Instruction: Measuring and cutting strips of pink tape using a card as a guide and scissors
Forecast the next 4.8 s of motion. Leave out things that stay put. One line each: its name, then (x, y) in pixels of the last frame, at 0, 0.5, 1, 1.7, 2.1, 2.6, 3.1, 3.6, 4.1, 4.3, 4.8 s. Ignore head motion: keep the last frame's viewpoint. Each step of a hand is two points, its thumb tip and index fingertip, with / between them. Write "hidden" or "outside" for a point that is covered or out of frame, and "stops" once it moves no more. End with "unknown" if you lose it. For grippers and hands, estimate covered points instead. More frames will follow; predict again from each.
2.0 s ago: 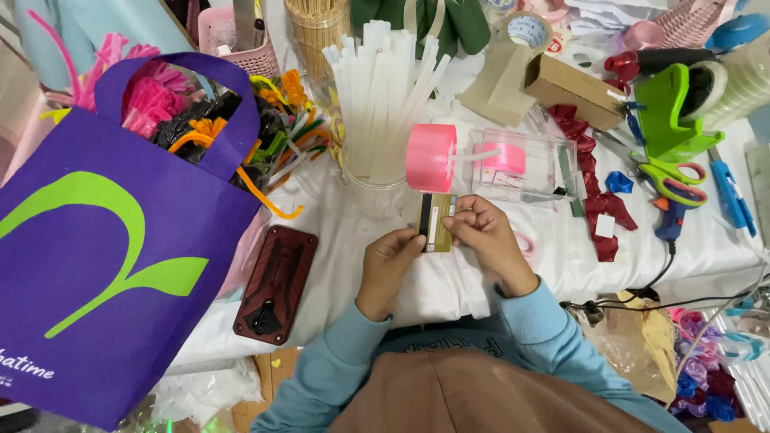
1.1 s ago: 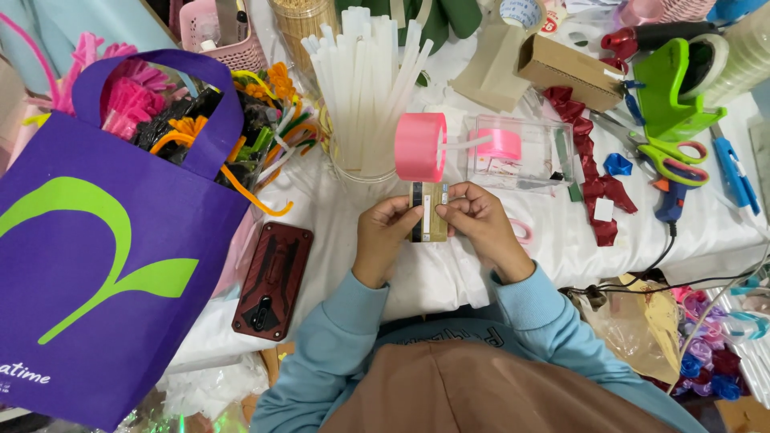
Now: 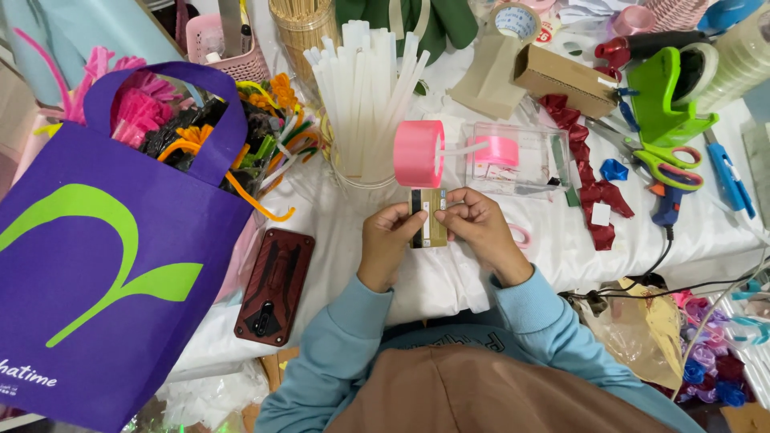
gold card with black stripe: (428, 218) (427, 224) (426, 227) (424, 228) (425, 229) (424, 228) (424, 229) (426, 229) (442, 236) (456, 243) (465, 244)
pink-handled scissors: (515, 236) (478, 239) (546, 222) (495, 199) (493, 197) (491, 197) (488, 192) (495, 192) (515, 219) (555, 222) (555, 222)
left hand: (425, 213)/(421, 210) (424, 219)/(419, 218) (422, 221)/(418, 226) (420, 221)/(417, 226) (420, 222)/(419, 223) (419, 221)/(418, 225) (421, 222)/(418, 224) (424, 221)/(419, 220) (434, 231)/(433, 232) (449, 238)/(442, 248) (455, 244)/(451, 243)
right hand: (436, 215)/(441, 200) (496, 256)/(497, 233) (573, 248)/(556, 243) (528, 218)/(526, 220) (526, 218)/(528, 222) (526, 218)/(530, 224) (523, 215)/(527, 224) (525, 224)/(524, 224) (491, 255)/(495, 230) (490, 250)/(485, 230) (485, 247)/(483, 249)

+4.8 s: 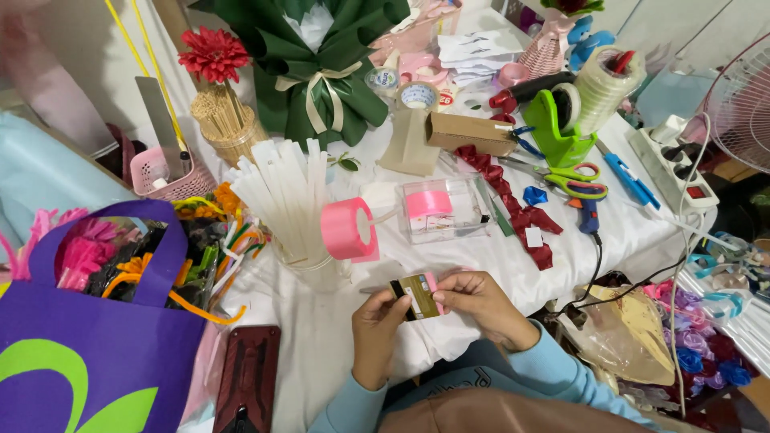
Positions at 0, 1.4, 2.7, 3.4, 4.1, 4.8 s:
gold card with black stripe: (416, 297) (391, 289) (420, 277) (389, 283) (383, 282) (382, 284)
cut pink tape strip: (433, 290) (421, 195) (428, 206) stops
left hand: (408, 299)/(405, 299) (381, 289)/(376, 291) (377, 264)/(373, 263) (392, 309)/(381, 295) (380, 281)/(376, 271) (381, 281)/(377, 272)
right hand: (434, 296)/(433, 298) (427, 207)/(425, 201) (428, 283)/(433, 274) (395, 286)/(399, 274) (386, 286)/(385, 273) (384, 287)/(385, 274)

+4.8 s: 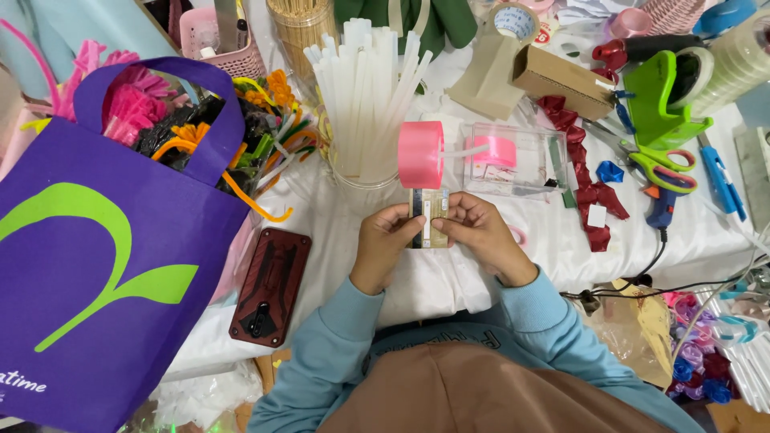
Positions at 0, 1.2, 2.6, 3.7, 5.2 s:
pink-handled scissors: (514, 235) (474, 240) (505, 205) (506, 207) (477, 235)
left hand: (429, 216)/(426, 205) (426, 219)/(425, 212) (419, 224)/(423, 219) (418, 223)/(424, 220) (421, 232)/(415, 236)
right hand: (431, 223)/(434, 209) (489, 262)/(491, 242) (535, 223)/(526, 223) (531, 224)/(530, 223) (489, 256)/(492, 232)

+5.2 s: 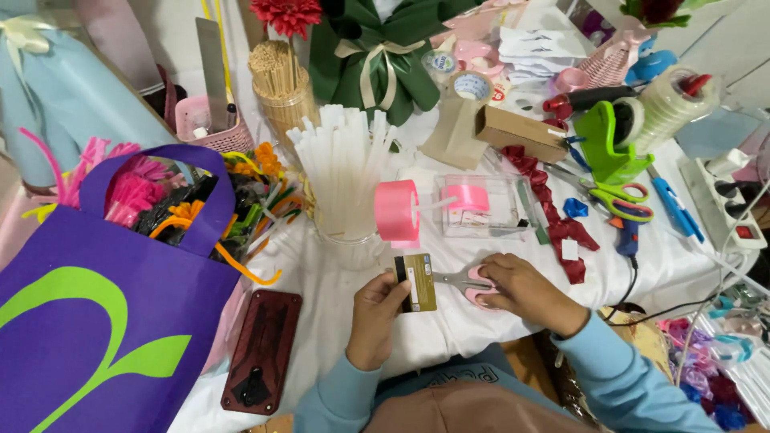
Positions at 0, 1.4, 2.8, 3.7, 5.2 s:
gold card with black stripe: (416, 283) (408, 277) (410, 275) (463, 291) (419, 272)
left hand: (409, 283)/(404, 288) (395, 281)/(398, 277) (399, 278)/(400, 277) (393, 242)/(398, 249) (411, 301)/(406, 286)
right hand: (476, 300)/(476, 277) (492, 193)/(493, 192) (494, 195)/(483, 192) (468, 295)/(458, 289) (425, 273)/(429, 256)

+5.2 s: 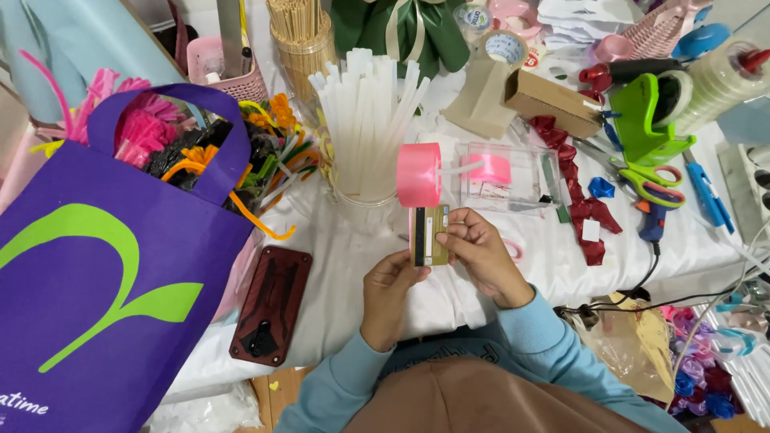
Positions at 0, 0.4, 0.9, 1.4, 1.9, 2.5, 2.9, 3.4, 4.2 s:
pink-handled scissors: (509, 250) (509, 250) (509, 250) (509, 250) (509, 250) (486, 255) (527, 244) (498, 222) (494, 219)
left hand: (420, 265)/(417, 250) (424, 229)/(416, 211) (423, 230)/(417, 219) (422, 230)/(418, 221) (424, 231)/(418, 221) (425, 239)/(421, 229) (419, 241)/(425, 235) stops
right hand: (439, 237)/(444, 221) (433, 234)/(442, 218) (427, 239)/(432, 223) (425, 240)/(431, 222) (441, 242)/(447, 222) (510, 279)/(510, 258) (549, 254)/(530, 267) (533, 237)/(521, 252) (528, 240)/(522, 244)

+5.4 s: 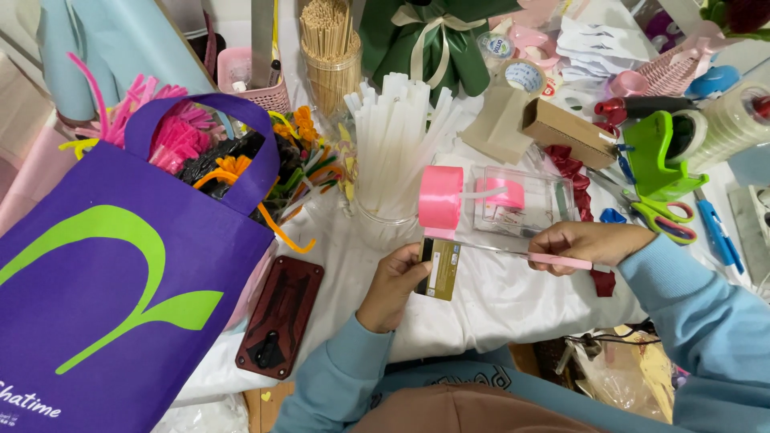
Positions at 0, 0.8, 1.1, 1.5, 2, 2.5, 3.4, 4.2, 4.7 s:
gold card with black stripe: (438, 268) (449, 277) (471, 280) (465, 275) (431, 263) (431, 262) (470, 270) (486, 280) (451, 266)
pink-handled scissors: (520, 254) (525, 284) (565, 252) (565, 252) (565, 252) (565, 252) (565, 252) (565, 252) hidden
cut pink tape strip: hidden hidden hidden (489, 276) (510, 182) (498, 181) (506, 192) stops
left hand: (431, 264)/(437, 255) (440, 274)/(445, 262) (462, 279)/(460, 268) (454, 277)/(451, 276) (419, 263)/(418, 261) (420, 263)/(412, 267) (454, 265)/(452, 250) (437, 252)/(430, 255) (430, 276)/(429, 278)
right hand: (546, 273)/(541, 272) (502, 293)/(503, 265) (485, 291)/(478, 284) (487, 284)/(488, 286) (538, 186)/(543, 189) (492, 196)/(508, 193) (470, 278)/(469, 271) (500, 283)/(500, 275) (462, 268)/(468, 253)

